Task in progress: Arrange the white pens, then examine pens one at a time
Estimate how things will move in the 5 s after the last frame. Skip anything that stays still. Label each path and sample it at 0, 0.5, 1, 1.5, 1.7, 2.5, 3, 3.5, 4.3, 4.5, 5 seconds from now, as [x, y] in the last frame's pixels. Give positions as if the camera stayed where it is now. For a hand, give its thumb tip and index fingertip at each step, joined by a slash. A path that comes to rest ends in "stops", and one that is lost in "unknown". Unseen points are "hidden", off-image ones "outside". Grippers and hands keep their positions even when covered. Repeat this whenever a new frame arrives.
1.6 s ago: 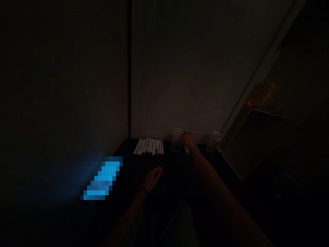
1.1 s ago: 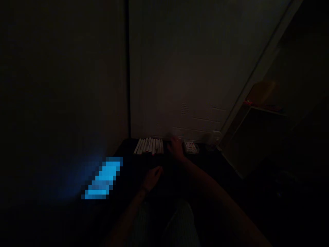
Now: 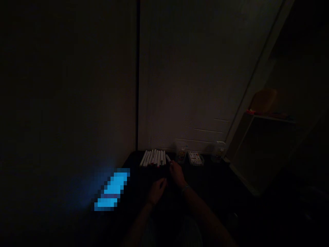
white pen: [169, 160] [174, 173] [172, 177] [171, 176] [177, 176] [167, 181] [171, 176] stops
left hand: [167, 181]/[168, 186] [163, 178]/[159, 170] [162, 177]/[162, 177] [162, 178]/[162, 177] [168, 184]/[168, 184] [160, 176]/[161, 179] [160, 175]/[161, 177] [160, 176]/[161, 178] [159, 176]/[160, 179] [159, 176]/[160, 177] [159, 175]/[158, 182]
right hand: [172, 166]/[170, 163] [188, 174]/[183, 174] [184, 176]/[181, 175] [184, 176]/[181, 174] [182, 175]/[178, 174] [176, 179]/[174, 182] [185, 175]/[180, 174] [185, 175]/[180, 177] stops

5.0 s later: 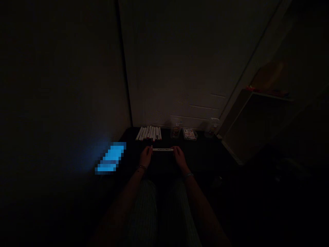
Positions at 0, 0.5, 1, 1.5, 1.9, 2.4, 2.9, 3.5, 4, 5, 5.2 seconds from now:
left hand: [153, 147]/[153, 153] [154, 148]/[154, 153] [154, 148]/[155, 150] [154, 148]/[155, 150] [154, 148]/[154, 152] [154, 148]/[154, 152] [155, 148]/[155, 149] [154, 148]/[154, 152] [157, 149]/[157, 147] [155, 148]/[155, 151] [155, 148]/[155, 153]

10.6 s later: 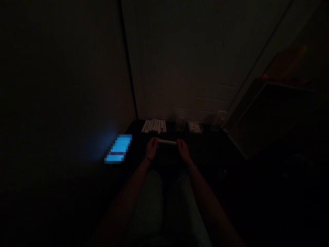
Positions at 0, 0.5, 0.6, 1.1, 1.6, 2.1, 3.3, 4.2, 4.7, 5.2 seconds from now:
left hand: [159, 140]/[160, 140] [159, 140]/[160, 138] [159, 140]/[160, 138] [157, 139]/[158, 137] [168, 143]/[169, 141] [169, 146]/[171, 144] [170, 151]/[171, 148] [171, 150]/[172, 150] [172, 150]/[171, 149] [170, 147]/[169, 145]
right hand: [179, 141]/[176, 143] [183, 140]/[180, 140] [183, 140]/[180, 140] [179, 142]/[177, 142] [168, 151]/[168, 151] [172, 138]/[169, 140] [173, 139]/[170, 138] [174, 137]/[170, 138] [175, 136]/[170, 136] [182, 135]/[181, 136]

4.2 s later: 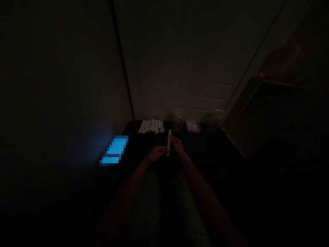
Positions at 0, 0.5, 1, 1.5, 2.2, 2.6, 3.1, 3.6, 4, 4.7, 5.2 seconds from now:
white pen: [169, 143] [169, 143] [170, 142] [189, 105] hidden hidden hidden hidden hidden hidden hidden
white pen: [163, 126] [163, 126] [163, 126] [163, 126] [163, 126] [163, 126] [163, 126] [163, 127] [169, 128] [168, 143] [167, 142]
left hand: [169, 151]/[170, 150] [170, 150]/[169, 149] [168, 148]/[167, 145] [165, 147]/[166, 148] [164, 147]/[165, 148] [164, 146]/[165, 147] [164, 146]/[165, 147] [164, 146]/[165, 147] [164, 146]/[165, 147] [158, 141]/[158, 142] [156, 140]/[157, 140]
right hand: [172, 137]/[168, 138] [173, 136]/[168, 136] [180, 135]/[179, 136] [197, 96]/[196, 99] [183, 114]/[185, 114] [182, 115]/[182, 112] [165, 131]/[166, 128] [164, 132]/[165, 130] [174, 132]/[173, 131] [181, 139]/[176, 141] [180, 140]/[175, 141]

